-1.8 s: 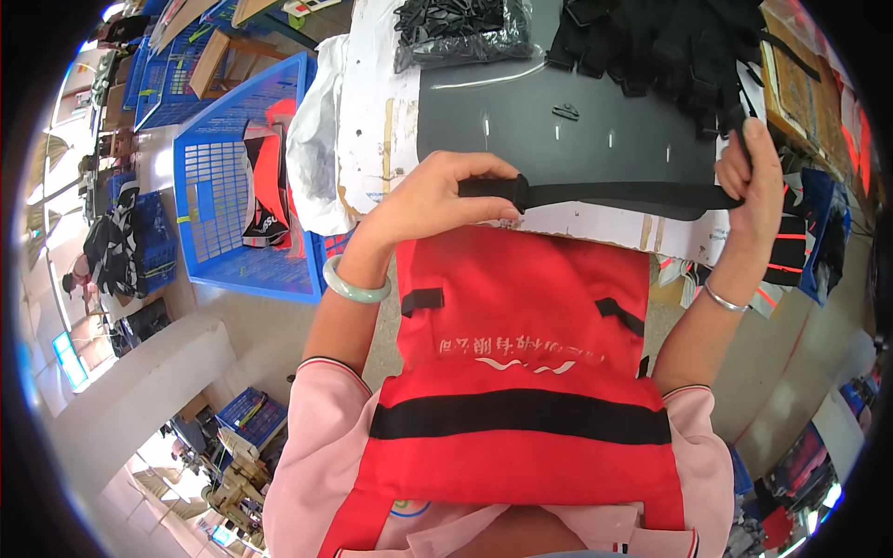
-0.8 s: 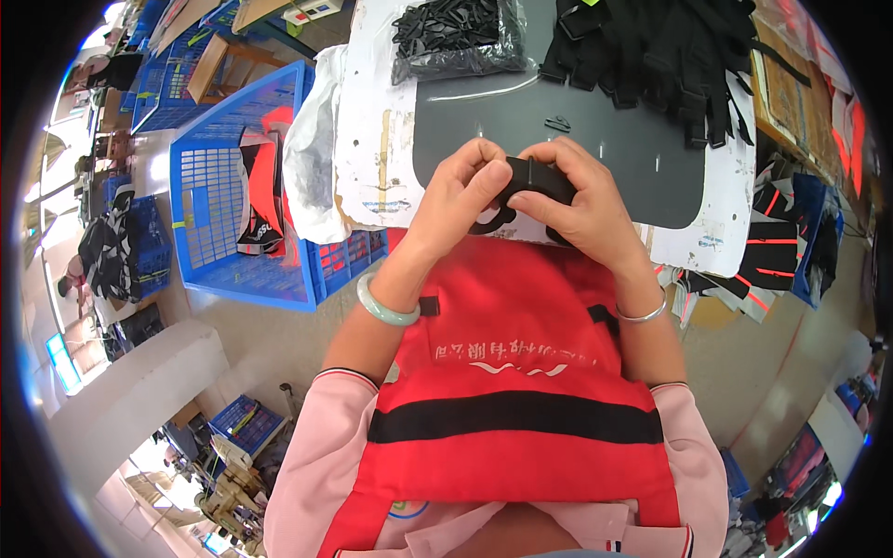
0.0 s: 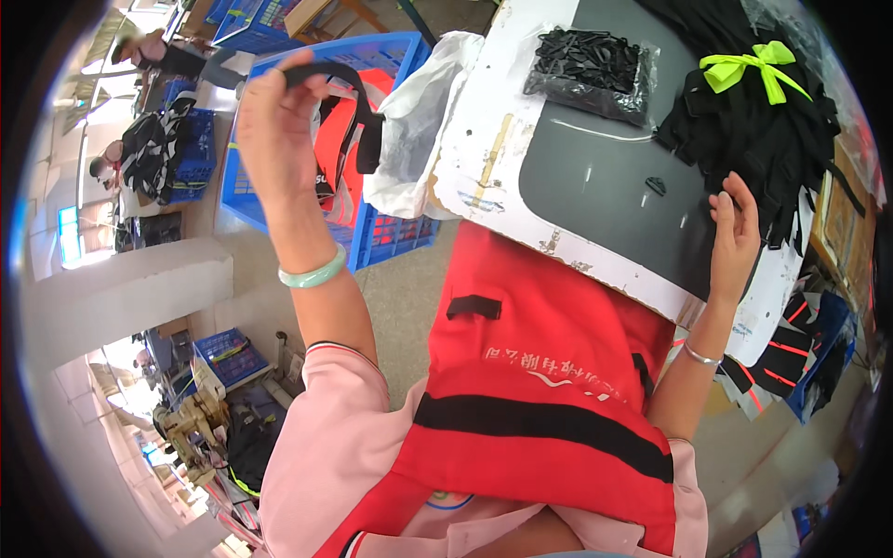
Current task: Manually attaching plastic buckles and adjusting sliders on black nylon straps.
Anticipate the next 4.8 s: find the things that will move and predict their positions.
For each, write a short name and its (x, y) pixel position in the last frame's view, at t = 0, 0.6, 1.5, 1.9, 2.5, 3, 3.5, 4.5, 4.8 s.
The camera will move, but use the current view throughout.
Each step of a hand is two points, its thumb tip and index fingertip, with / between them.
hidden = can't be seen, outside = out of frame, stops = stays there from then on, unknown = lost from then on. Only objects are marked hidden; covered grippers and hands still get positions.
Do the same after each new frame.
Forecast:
black nylon strap with buckle: hidden (695, 159) (644, 241) (630, 280) (610, 310) stops
small black plastic slider: (654, 186) (654, 186) (654, 186) (653, 181) (631, 172) (627, 172) (628, 181) (632, 214) (634, 212)
left hand: (269, 77)/(292, 64) (680, 163)/(679, 152) (483, 150)/(487, 144) (647, 181)/(648, 159) (628, 170)/(622, 166) (617, 168)/(614, 170) (613, 187)/(617, 175) (624, 210)/(623, 210) (622, 204)/(620, 207)
right hand: (725, 195)/(731, 177) (701, 169)/(720, 163) (799, 269)/(776, 241) (685, 237)/(688, 242) (670, 214)/(677, 220) (638, 196)/(646, 207) (640, 201)/(640, 212) (642, 209)/(641, 217) (638, 223)/(647, 220)

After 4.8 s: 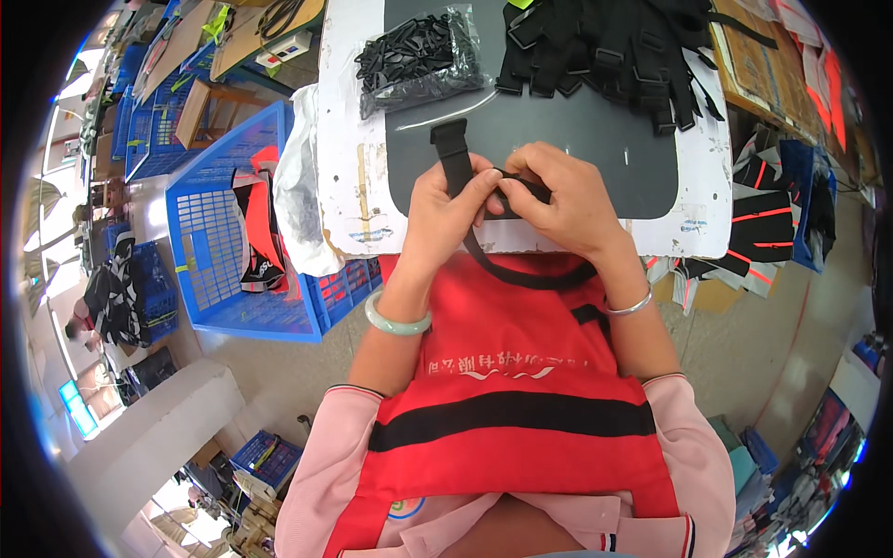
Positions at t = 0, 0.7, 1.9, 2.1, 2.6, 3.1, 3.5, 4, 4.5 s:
black nylon strap with buckle: (519, 278) (508, 285) (550, 162) (550, 161) (528, 204) (534, 206) (517, 212) (501, 203) (207, 245)
left hand: (492, 172)/(494, 175) (448, 159)/(482, 126) (479, 199)/(477, 167) (483, 196)/(478, 166) (491, 217)/(487, 187) (509, 227)/(506, 201) (516, 233)/(512, 203) (482, 197)/(479, 205) (107, 283)/(113, 257)
right hand: (513, 182)/(524, 175) (509, 165)/(498, 178) (743, 123)/(734, 110) (750, 126)/(736, 129) (550, 172)/(556, 197) (547, 176)/(561, 200) (537, 215)/(543, 206) (496, 223)/(499, 183) (523, 169)/(524, 147)

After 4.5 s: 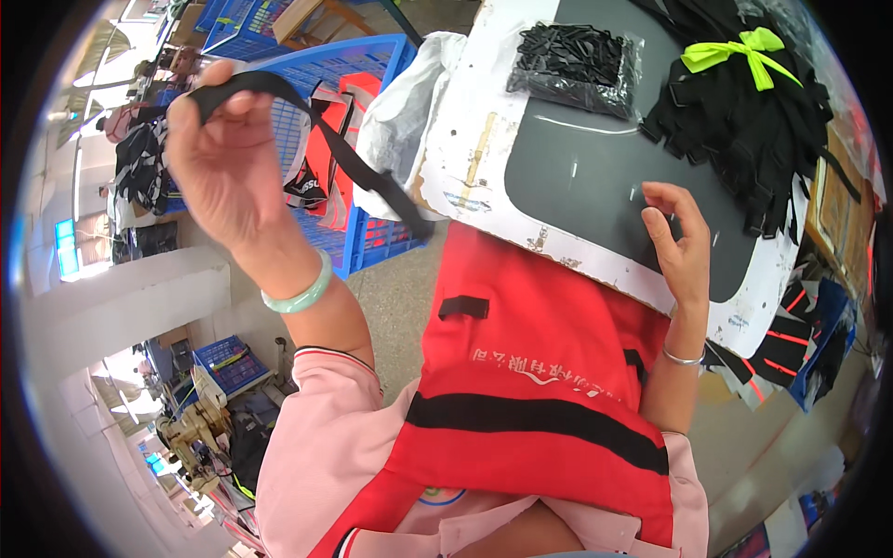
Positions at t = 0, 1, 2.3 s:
left hand: (177, 116)/(201, 90) (522, 29)/(525, 20) (689, 138)/(683, 99)
right hand: (647, 211)/(652, 192) (658, 199)/(654, 197) (662, 193)/(658, 191)

